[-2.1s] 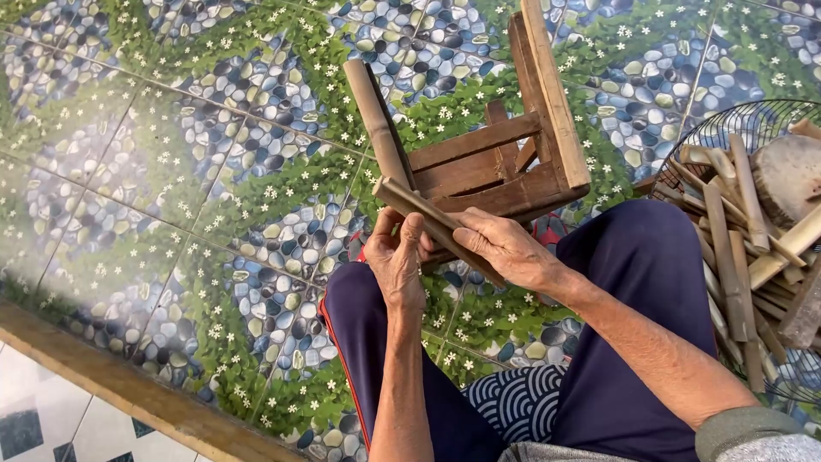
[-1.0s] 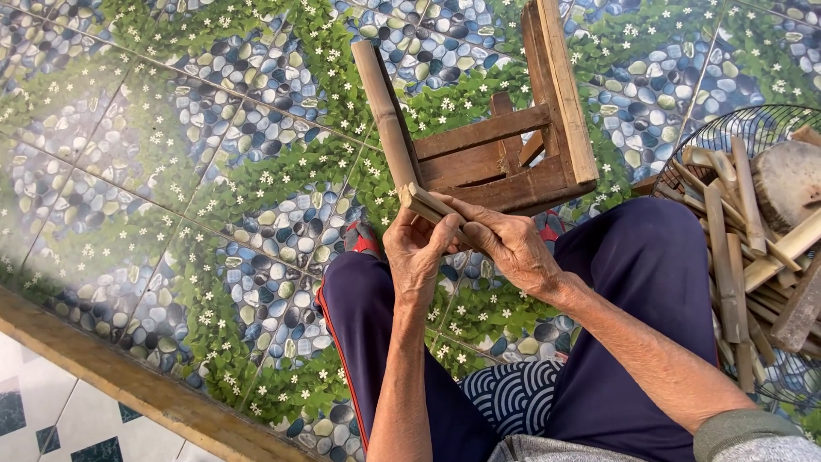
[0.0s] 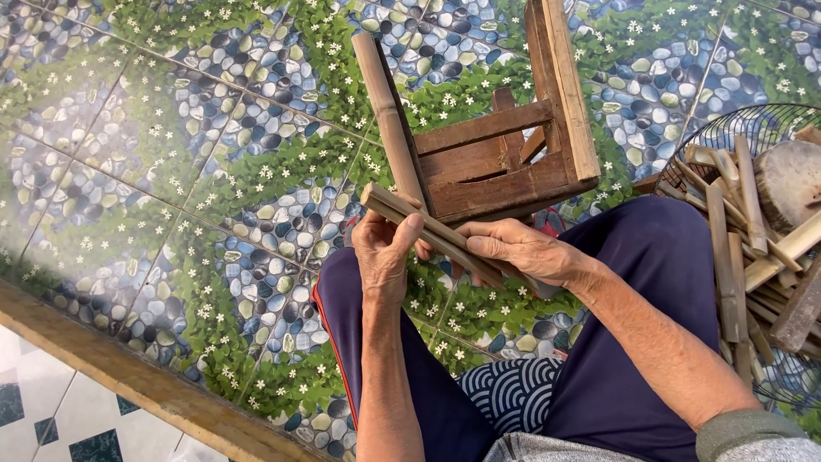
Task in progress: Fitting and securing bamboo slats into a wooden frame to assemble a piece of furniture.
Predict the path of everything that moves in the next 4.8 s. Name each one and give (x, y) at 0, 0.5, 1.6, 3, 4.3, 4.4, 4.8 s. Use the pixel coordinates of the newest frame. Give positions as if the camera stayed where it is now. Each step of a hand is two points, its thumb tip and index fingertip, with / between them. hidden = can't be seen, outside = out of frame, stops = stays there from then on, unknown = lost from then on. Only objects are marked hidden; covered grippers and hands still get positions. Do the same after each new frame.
pair of bamboo slats: (449, 240) (437, 240) (440, 247) (413, 297) (469, 187) (484, 167) (516, 203)
rounded brown bamboo piece: (390, 121) (390, 121) (390, 121) (400, 159) (428, 144) stops
left hand: (417, 216)/(415, 206) (409, 220)/(403, 208) (338, 187)/(351, 169) (377, 164)/(359, 147) (416, 203)/(387, 158) (429, 200)/(330, 162) (491, 231)/(491, 191)
right hand: (471, 234)/(444, 254) (466, 243)/(436, 254) (473, 266)/(455, 263) (431, 311)/(412, 307) (499, 185)/(477, 170) (509, 168)/(491, 151) (515, 209)/(486, 164)

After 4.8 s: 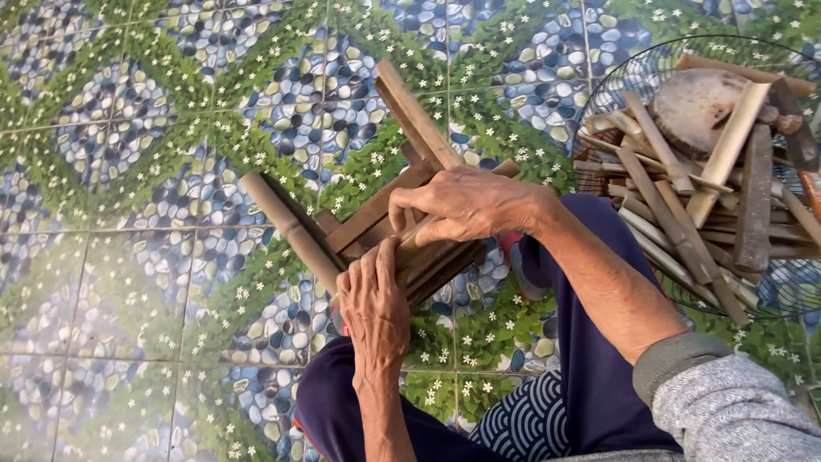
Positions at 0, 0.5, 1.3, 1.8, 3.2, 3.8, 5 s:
pair of bamboo slats: (421, 234) (387, 204) (394, 187) (393, 189) (403, 186) (417, 189) (400, 172)
flat pale bamboo slat: (426, 133) (426, 133) (460, 93) (425, 138) (425, 143) (405, 128) (389, 130)
left hand: (412, 266)/(395, 233) (373, 253)/(343, 228) (390, 213)/(374, 193) (388, 210)/(372, 189) (389, 228)/(368, 201) (392, 233)/(378, 205) (300, 264)/(272, 246)
right hand: (420, 241)/(382, 211) (442, 140)/(450, 111) (477, 134)/(477, 106) (441, 168)/(444, 125) (426, 167)/(434, 129) (406, 139)/(406, 99) (387, 191)/(385, 173)

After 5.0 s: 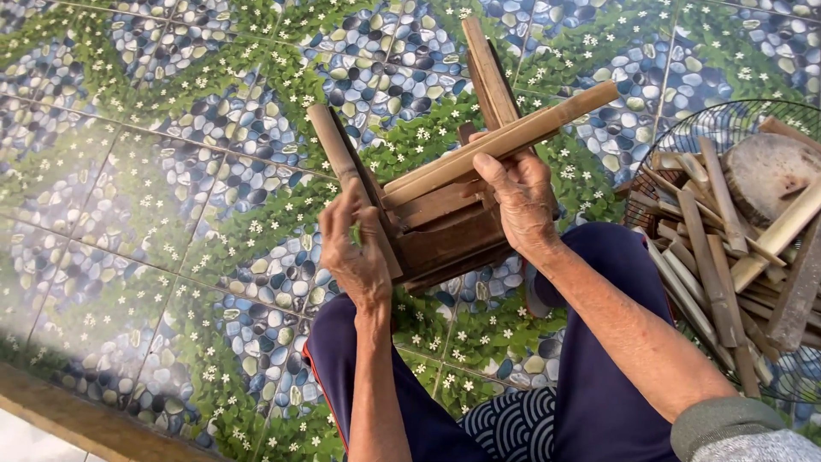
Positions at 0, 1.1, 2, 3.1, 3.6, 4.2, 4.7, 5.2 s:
pair of bamboo slats: (494, 145) (488, 155) (488, 153) (486, 149) (494, 144) (481, 148) (477, 145) (474, 145)
left hand: (371, 205)/(351, 180) (377, 213)/(373, 193) (384, 210)/(378, 193) (380, 207)/(375, 190) (362, 204)/(350, 189) (392, 221)/(338, 188) (379, 226)/(341, 188) (382, 218)/(337, 186)
right hand: (477, 158)/(477, 142) (477, 162)/(470, 142) (481, 151)/(471, 143) (476, 150)/(471, 142) (484, 146)/(479, 139) (463, 150)/(461, 149) (455, 149)/(455, 151) (454, 147)/(455, 147)

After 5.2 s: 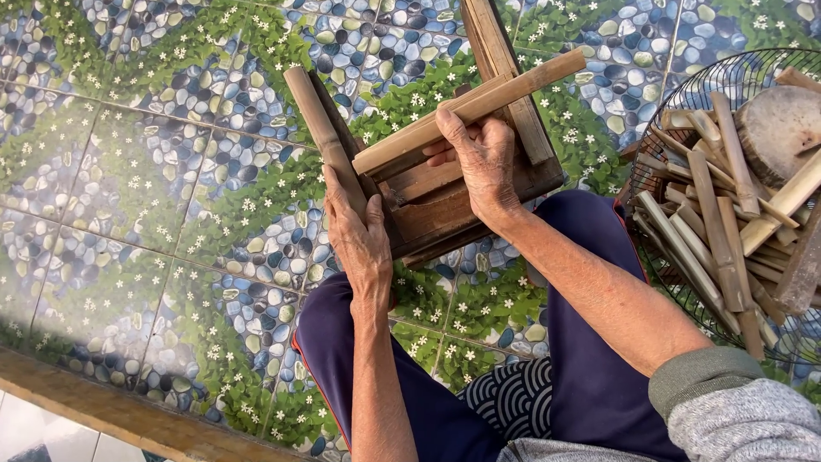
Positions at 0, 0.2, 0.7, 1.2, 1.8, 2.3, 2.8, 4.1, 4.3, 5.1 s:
pair of bamboo slats: (466, 113) (463, 114) (460, 114) (464, 120) (460, 123) (479, 135) (439, 215) (461, 135) stops
rounded brown bamboo piece: (333, 154) (334, 156) (338, 153) (338, 158) (338, 158) (338, 158) (338, 158) (342, 170) stops
left hand: (372, 197)/(322, 165) (374, 197)/(324, 167) (380, 198)/(330, 167) (424, 176)/(397, 138) (402, 168)/(388, 138) (394, 188)/(396, 155) (356, 210)/(368, 191) (343, 187)/(326, 164) (349, 194)/(323, 163) (351, 192)/(323, 161)
right hand: (445, 117)/(446, 117) (441, 118)/(442, 117) (440, 117)/(442, 114) (429, 131)/(437, 132) (445, 132)/(449, 131) (455, 136)/(455, 131) (464, 182)/(438, 153) (457, 158)/(453, 131) (451, 148)/(448, 124) (453, 149)/(447, 127)

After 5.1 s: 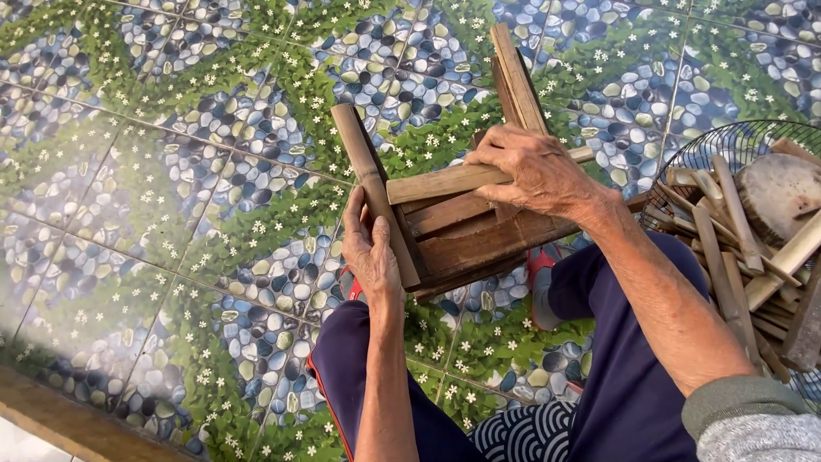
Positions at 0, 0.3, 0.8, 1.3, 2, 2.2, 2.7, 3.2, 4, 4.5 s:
right hand: (480, 187)/(476, 167) (482, 187)/(476, 167) (480, 182)/(476, 165) (482, 180)/(471, 159) (470, 179)/(456, 154) (473, 178)/(455, 156) (478, 169)/(458, 148) (480, 174)/(464, 156) (486, 171)/(466, 154) (488, 172)/(464, 158)

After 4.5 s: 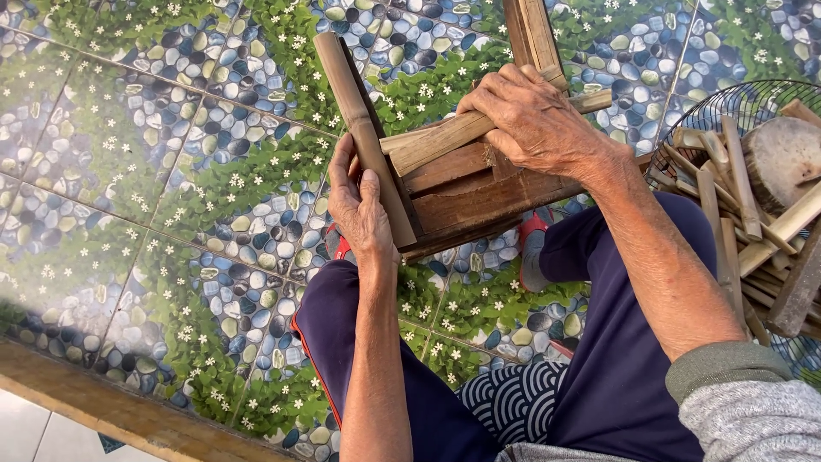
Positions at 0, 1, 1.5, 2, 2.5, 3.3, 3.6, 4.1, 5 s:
rounded brown bamboo piece: (366, 140) (366, 141) (366, 149) (374, 152) (368, 150) (354, 154) (354, 155) (357, 152) (359, 149)
left hand: (372, 180)/(349, 137) (372, 173)/(354, 140) (374, 172)/(350, 145) (370, 179)/(356, 154) (362, 176)/(347, 154) (348, 170)/(340, 154) (346, 171)/(339, 157) (354, 166)/(341, 150) (362, 171)/(343, 154)
right hand: (493, 127)/(469, 110) (478, 134)/(472, 112) (458, 164)/(459, 102) (472, 293)/(486, 275) (439, 327)/(461, 334) (429, 321)/(429, 319) (430, 321)/(428, 319) (426, 318)/(424, 323) (411, 276)/(389, 228)

